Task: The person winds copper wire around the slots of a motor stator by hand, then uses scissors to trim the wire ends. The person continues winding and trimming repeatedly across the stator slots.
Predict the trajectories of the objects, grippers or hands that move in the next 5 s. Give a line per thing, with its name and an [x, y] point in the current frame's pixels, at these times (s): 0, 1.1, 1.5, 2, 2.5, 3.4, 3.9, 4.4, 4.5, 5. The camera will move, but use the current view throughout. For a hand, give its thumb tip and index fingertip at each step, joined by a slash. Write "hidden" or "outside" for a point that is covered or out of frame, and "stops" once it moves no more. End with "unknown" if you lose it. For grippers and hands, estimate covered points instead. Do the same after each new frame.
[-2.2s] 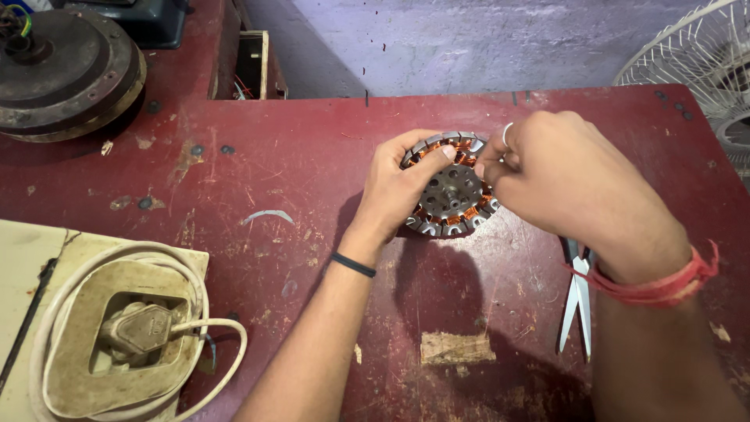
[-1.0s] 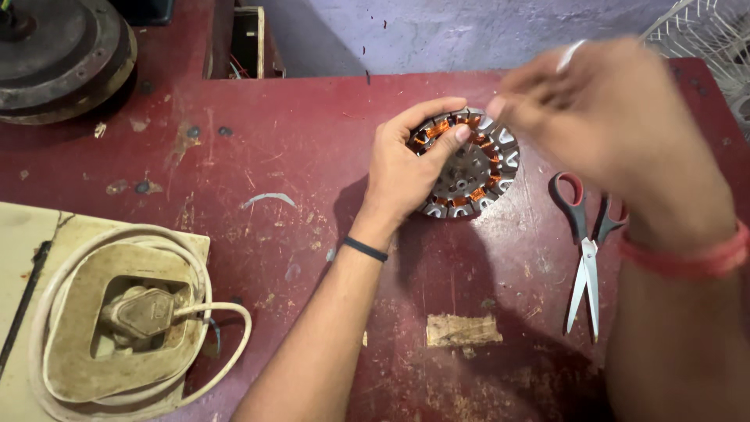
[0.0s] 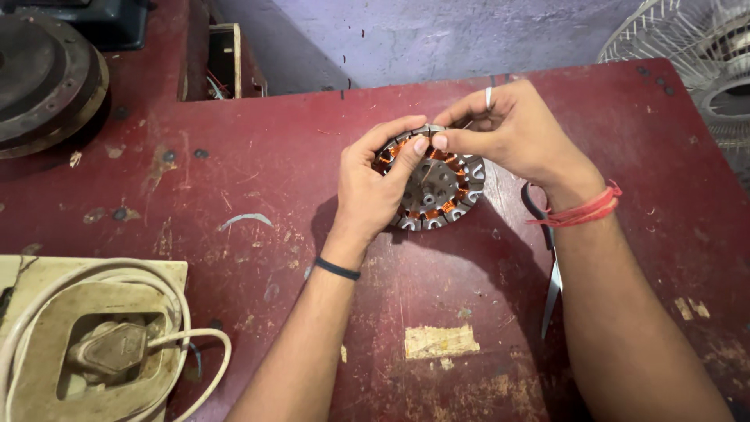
motor stator with copper windings: [430, 178] [420, 169] [427, 153] [438, 186] [428, 207] [457, 268] [453, 265] [447, 265] stops
red and black handled scissors: [552, 253] [552, 253] [552, 253] [552, 253] [568, 272] outside [627, 185] [609, 194] [616, 202] [585, 277]
left hand: [424, 142]/[422, 122] [395, 136]/[400, 112] [403, 113]/[406, 98] [393, 162]/[394, 144] [406, 150]/[410, 137] [452, 227]/[456, 204] [456, 230]/[460, 201] [451, 232]/[457, 206] [448, 234]/[458, 207] [453, 222]/[454, 206]
right hand: [444, 138]/[437, 127] [426, 131]/[419, 121] [436, 103]/[426, 93] [547, 172]/[555, 147] [562, 305]/[584, 284] [584, 247]/[601, 230] [513, 221]/[517, 215] [511, 218]/[514, 212] [512, 217]/[515, 212] [522, 255]/[500, 235]

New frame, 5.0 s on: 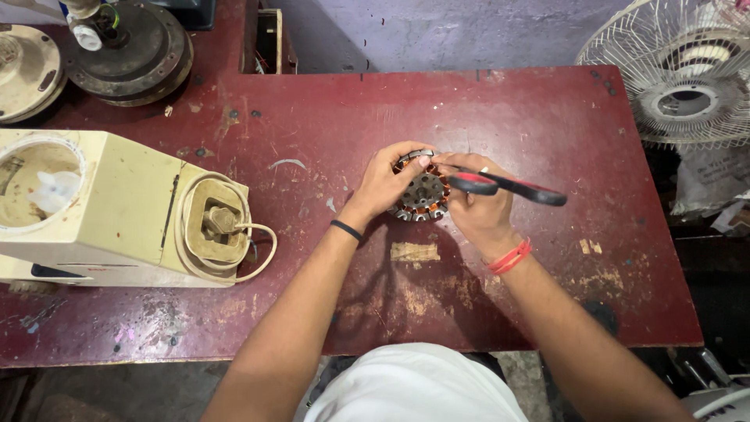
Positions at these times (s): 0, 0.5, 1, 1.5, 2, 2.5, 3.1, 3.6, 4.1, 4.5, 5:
red and black handled scissors: [483, 183] [553, 175] [447, 226] [457, 226] [457, 220] [457, 214] [455, 210] [453, 210] [488, 226] [478, 212] [483, 207]
left hand: [425, 159]/[428, 152] [416, 158]/[424, 152] [416, 157]/[423, 148] [421, 160]/[425, 149] [421, 160]/[425, 150] [421, 158]/[423, 148] [421, 160]/[423, 150] [424, 161]/[423, 151] [428, 176]/[430, 148] stops
right hand: [456, 173]/[442, 159] [485, 168]/[486, 160] [432, 189]/[438, 176] [434, 188]/[440, 178] [435, 185]/[440, 176] [434, 183]/[438, 173] [433, 184]/[438, 173] [434, 186]/[438, 172] [455, 197]/[457, 183] [443, 186]/[442, 171] [444, 182]/[441, 170]

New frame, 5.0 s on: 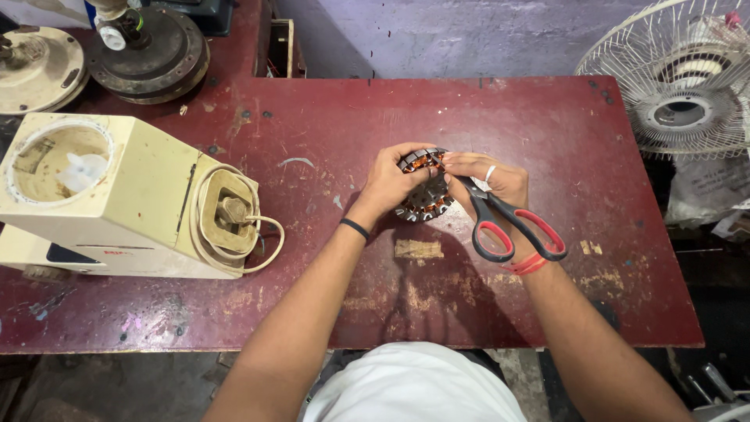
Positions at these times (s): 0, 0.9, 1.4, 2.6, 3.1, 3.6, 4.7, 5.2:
red and black handled scissors: [486, 204] [492, 206] [499, 195] [493, 196] [479, 201] [468, 198] [486, 196] [485, 197]

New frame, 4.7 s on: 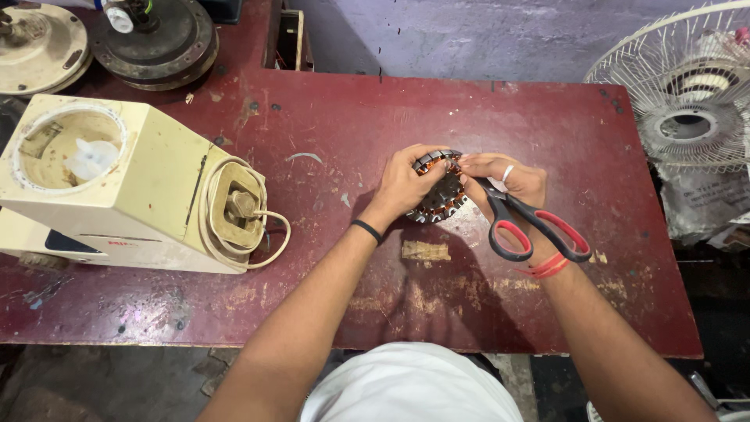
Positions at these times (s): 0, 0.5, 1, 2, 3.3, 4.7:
red and black handled scissors: [505, 204] [505, 205] [503, 203] [476, 202] [505, 205] [518, 208]
right hand: [462, 179]/[464, 167] [462, 178]/[466, 167] [463, 181]/[464, 169] [453, 175]/[456, 171] [469, 179]/[469, 169] [475, 186]/[478, 178]

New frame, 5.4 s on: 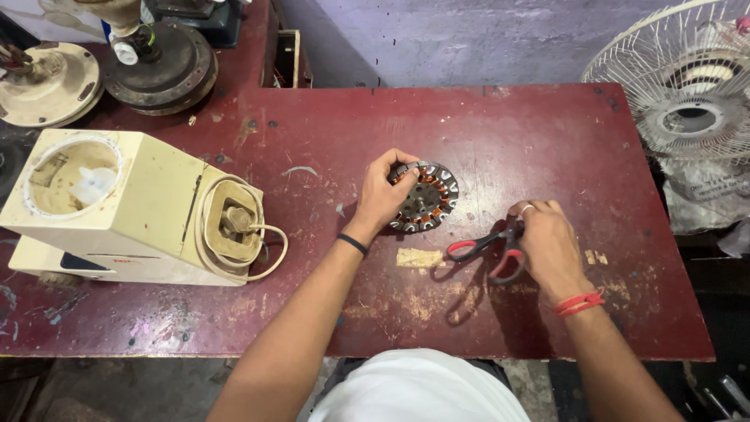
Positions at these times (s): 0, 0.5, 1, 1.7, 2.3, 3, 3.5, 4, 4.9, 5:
left hand: [415, 171]/[414, 167] [419, 171]/[422, 165] [423, 171]/[425, 165] [408, 189]/[414, 162] [391, 210]/[424, 189] [418, 191]/[417, 183] [418, 188]/[412, 164] [417, 186]/[418, 160] [400, 180]/[411, 157] [410, 182]/[418, 158]
right hand: [522, 243]/[511, 214] [446, 174]/[444, 161] [438, 173]/[440, 164] [428, 190]/[435, 199] [442, 219]/[436, 224] [451, 163]/[446, 171] [441, 159]/[439, 161] [441, 168]/[440, 168] [433, 216]/[427, 210] [433, 218]/[428, 213]

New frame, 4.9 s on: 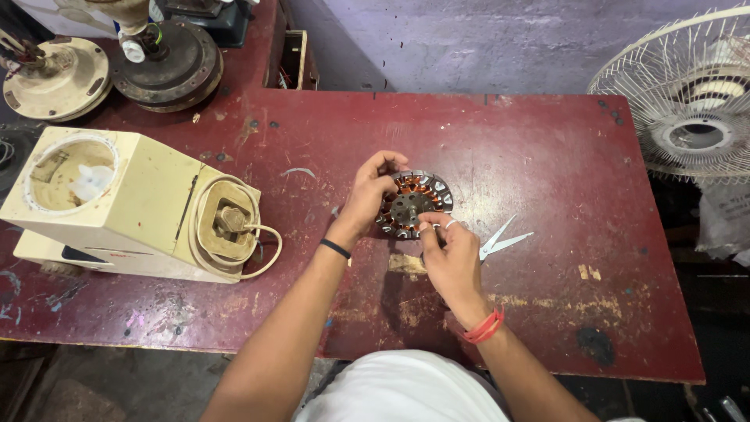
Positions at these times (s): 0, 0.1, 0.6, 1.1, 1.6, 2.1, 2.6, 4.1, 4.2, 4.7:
left hand: [395, 185]/[406, 163] [404, 188]/[412, 164] [419, 182]/[420, 165] [416, 180]/[415, 164] [417, 178]/[416, 163] [420, 179]/[426, 172] [420, 190]/[437, 158] [410, 185]/[420, 162] [411, 186]/[417, 163] [398, 175]/[419, 170]
right hand: [424, 224]/[420, 218] [425, 226]/[420, 220] [423, 229]/[420, 228] [419, 233]/[416, 229] [411, 292]/[401, 272] [432, 377]/[412, 339] [483, 211]/[494, 204] [428, 165]/[437, 166] [430, 168]/[437, 166] [439, 188]/[439, 187]

